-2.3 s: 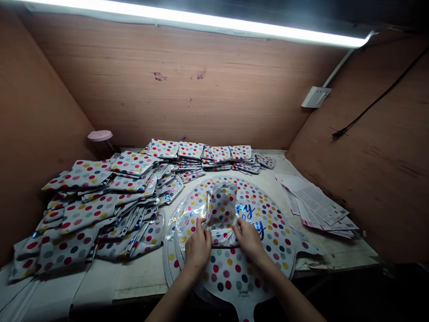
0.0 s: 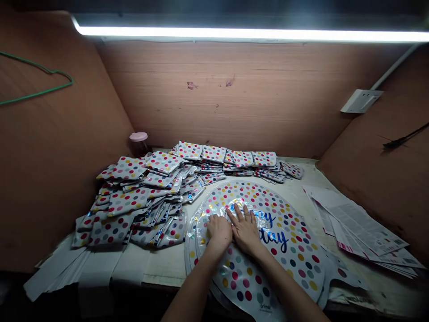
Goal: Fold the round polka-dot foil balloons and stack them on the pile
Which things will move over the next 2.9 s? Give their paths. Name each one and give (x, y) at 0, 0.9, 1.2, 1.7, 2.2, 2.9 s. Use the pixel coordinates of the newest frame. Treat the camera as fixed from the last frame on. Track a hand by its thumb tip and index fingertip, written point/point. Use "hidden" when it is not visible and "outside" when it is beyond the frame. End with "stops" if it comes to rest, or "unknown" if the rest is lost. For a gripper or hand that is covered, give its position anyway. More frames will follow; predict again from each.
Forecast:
round polka-dot foil balloon: (229, 225) (251, 232) (251, 235) (154, 164) (163, 165) (163, 166)
round polka-dot foil balloon: (263, 243) (263, 243) (263, 243) (263, 243) (263, 243) (254, 228)
left hand: (227, 222)/(224, 221) (232, 225)/(228, 226) (236, 232)/(229, 227) (152, 159)/(147, 154) (186, 179)/(180, 165) (229, 283)/(238, 289)
right hand: (232, 224)/(226, 209) (252, 237)/(254, 226) (254, 239)/(256, 229) unknown

